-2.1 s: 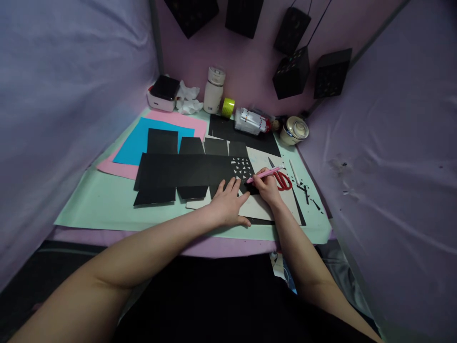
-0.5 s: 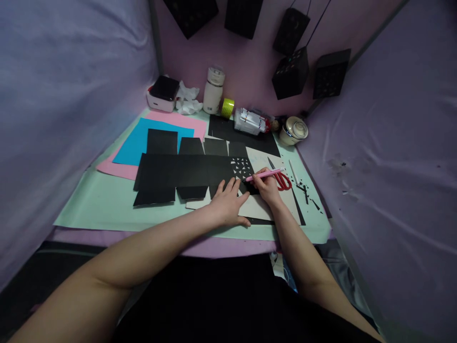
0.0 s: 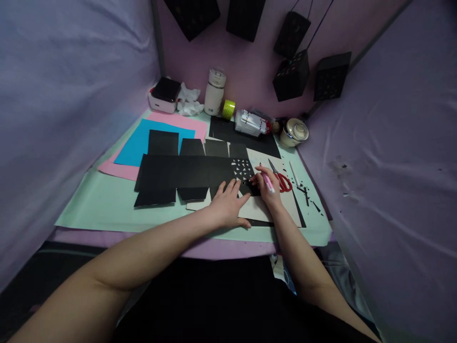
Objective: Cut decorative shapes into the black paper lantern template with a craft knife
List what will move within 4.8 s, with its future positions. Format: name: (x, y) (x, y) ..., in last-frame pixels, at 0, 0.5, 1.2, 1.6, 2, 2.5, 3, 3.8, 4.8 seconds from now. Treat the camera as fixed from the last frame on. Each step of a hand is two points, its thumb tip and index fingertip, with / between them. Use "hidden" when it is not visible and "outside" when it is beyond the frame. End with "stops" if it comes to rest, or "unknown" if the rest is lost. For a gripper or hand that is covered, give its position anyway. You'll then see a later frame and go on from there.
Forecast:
pink craft knife: (267, 181) (261, 181) (291, 181) (277, 177) (268, 175) (273, 177) (268, 178) stops
right hand: (256, 174)/(255, 170) (249, 177)/(255, 174) (285, 170)/(292, 170) unknown

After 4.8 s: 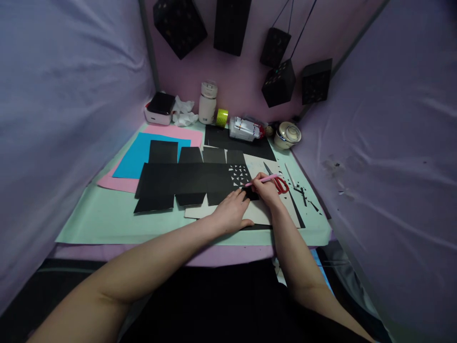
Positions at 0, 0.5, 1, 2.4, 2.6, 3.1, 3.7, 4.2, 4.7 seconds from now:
pink craft knife: (261, 180) (261, 181) (260, 181) (262, 181) (261, 181) (262, 181) (260, 182) (265, 181) (261, 192)

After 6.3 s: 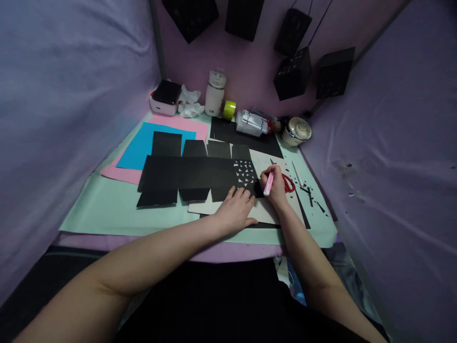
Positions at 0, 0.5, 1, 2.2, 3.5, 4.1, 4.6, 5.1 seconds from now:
pink craft knife: (269, 183) (278, 182) (272, 185) (271, 186) (266, 190) (266, 190) (275, 187) (279, 172)
right hand: (262, 175)/(265, 173) (261, 177)/(257, 175) (259, 183)/(257, 183) (259, 185)/(256, 186) (256, 186)/(252, 187) (257, 186)/(253, 187) (265, 181)/(261, 177) (268, 166)/(269, 162)

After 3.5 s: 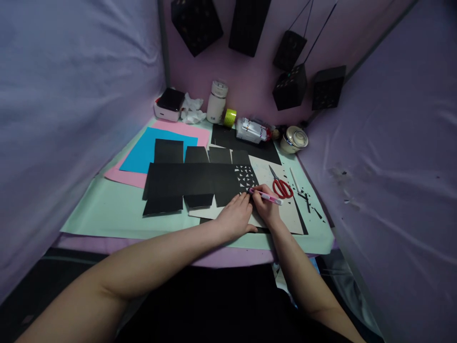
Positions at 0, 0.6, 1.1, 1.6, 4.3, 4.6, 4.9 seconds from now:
pink craft knife: (266, 195) (265, 195) (274, 192) (278, 178) (266, 203) (273, 199) (271, 201)
black paper lantern template: (201, 178) (201, 178) (201, 178) (201, 177) hidden hidden (209, 164)
right hand: (255, 191)/(252, 192) (256, 191)/(252, 192) (264, 186)/(260, 182) (267, 172)/(268, 168) (255, 190)/(252, 187) stops

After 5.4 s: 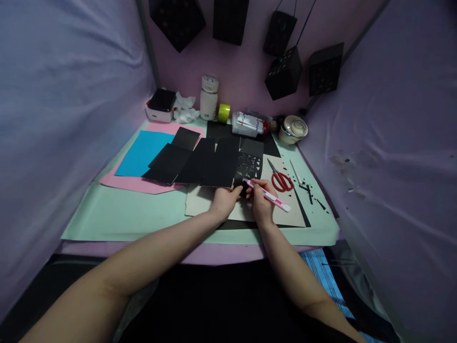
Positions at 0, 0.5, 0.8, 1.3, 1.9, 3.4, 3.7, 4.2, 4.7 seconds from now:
pink craft knife: (269, 195) (271, 196) (269, 196) (267, 196) (268, 196) (251, 192) (284, 186) (276, 185) (274, 195)
right hand: (255, 184)/(252, 183) (257, 183)/(255, 181) (255, 183)/(252, 182) (253, 185)/(250, 184) (253, 184)/(251, 183) (252, 180)/(250, 176) (279, 171)/(282, 172) (263, 174)/(271, 175) (265, 184)/(261, 177)

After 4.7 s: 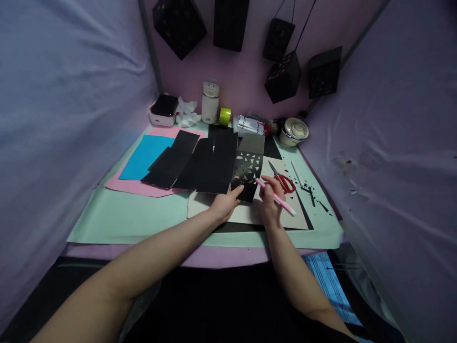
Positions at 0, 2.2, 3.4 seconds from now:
right hand: (267, 186)/(262, 180) (254, 190)/(253, 189) (263, 188)/(261, 189)

